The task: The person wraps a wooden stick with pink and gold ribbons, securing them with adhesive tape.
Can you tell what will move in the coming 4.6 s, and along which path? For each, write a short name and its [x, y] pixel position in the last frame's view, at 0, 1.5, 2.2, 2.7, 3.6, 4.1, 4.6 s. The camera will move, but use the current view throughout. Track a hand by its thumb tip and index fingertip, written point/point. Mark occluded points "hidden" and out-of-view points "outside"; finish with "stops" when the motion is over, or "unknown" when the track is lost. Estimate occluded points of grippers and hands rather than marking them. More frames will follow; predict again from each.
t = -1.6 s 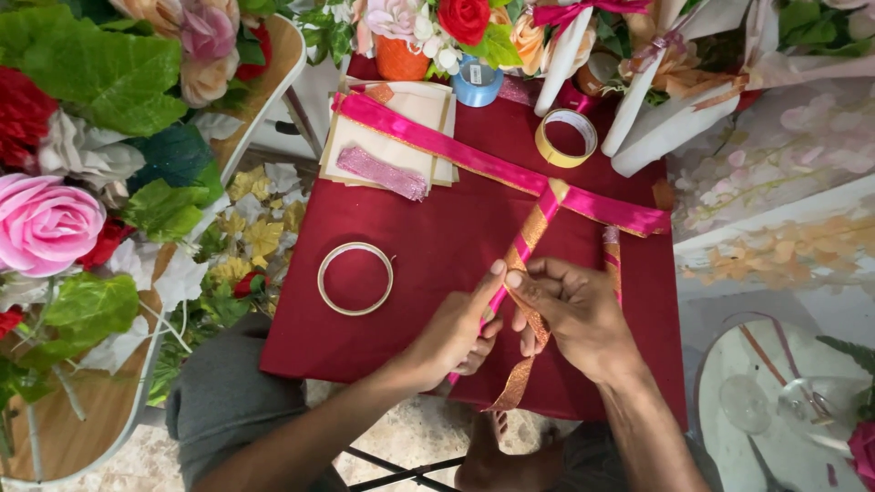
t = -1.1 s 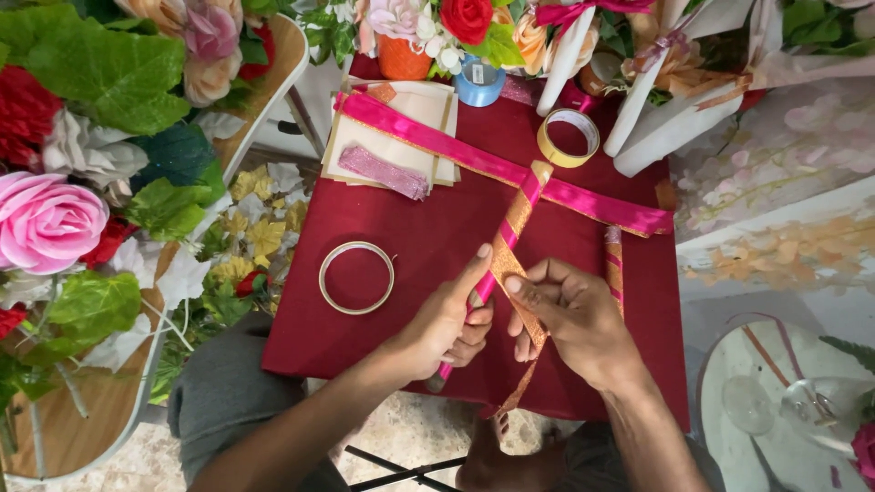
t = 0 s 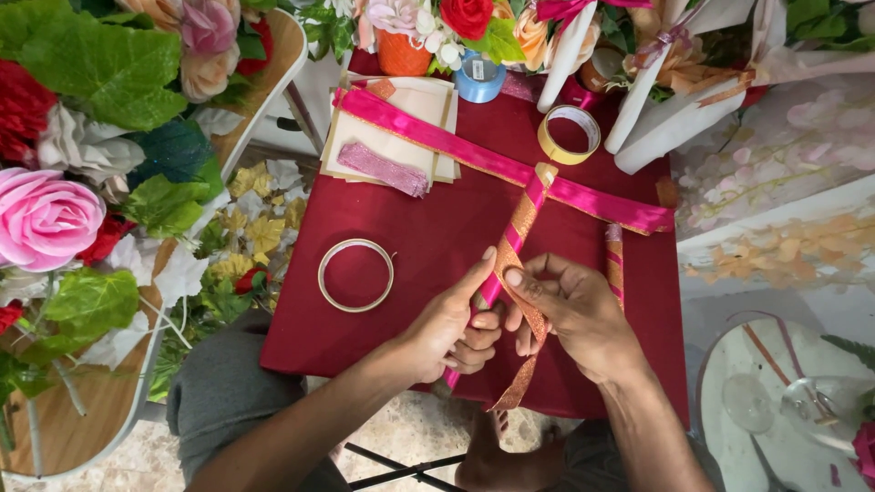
stick wrapped in pink and gold ribbon: [499, 275] [493, 265] [500, 275] [513, 265] [498, 259] [506, 264] [515, 258]
left hand: [487, 245]/[476, 317] [482, 242]/[476, 312] [485, 251]/[472, 322] [495, 255]/[499, 332] [487, 244]/[478, 314] [488, 247]/[478, 319] [495, 254]/[498, 325]

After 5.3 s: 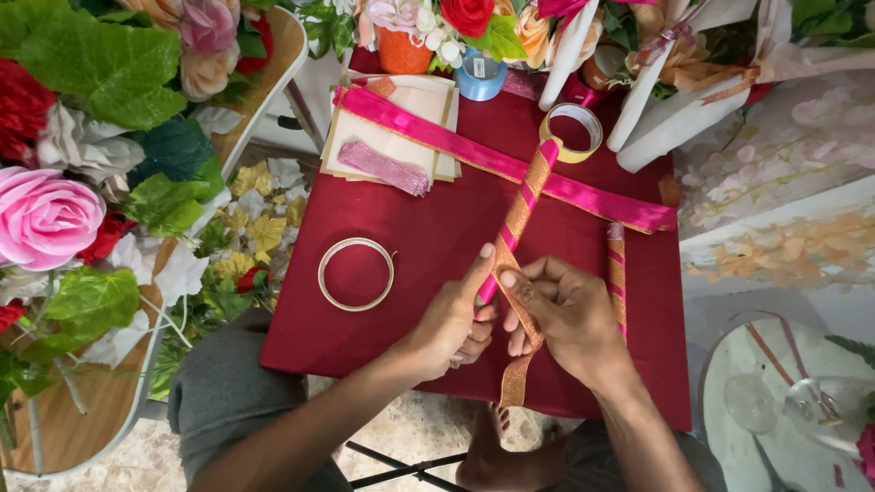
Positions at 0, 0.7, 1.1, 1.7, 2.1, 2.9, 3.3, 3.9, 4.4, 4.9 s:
stick wrapped in pink and gold ribbon: [502, 253] [512, 253] [521, 247] [504, 243] [510, 245] [523, 244] [516, 247] [506, 243] [518, 244] [523, 242]
left hand: [489, 244]/[481, 313] [489, 249]/[474, 320] [490, 246]/[494, 321] [483, 244]/[482, 312] [486, 243]/[475, 312] [492, 246]/[496, 322] [493, 254]/[489, 320] [488, 242]/[478, 310] [491, 247]/[475, 318] [491, 254]/[497, 325]

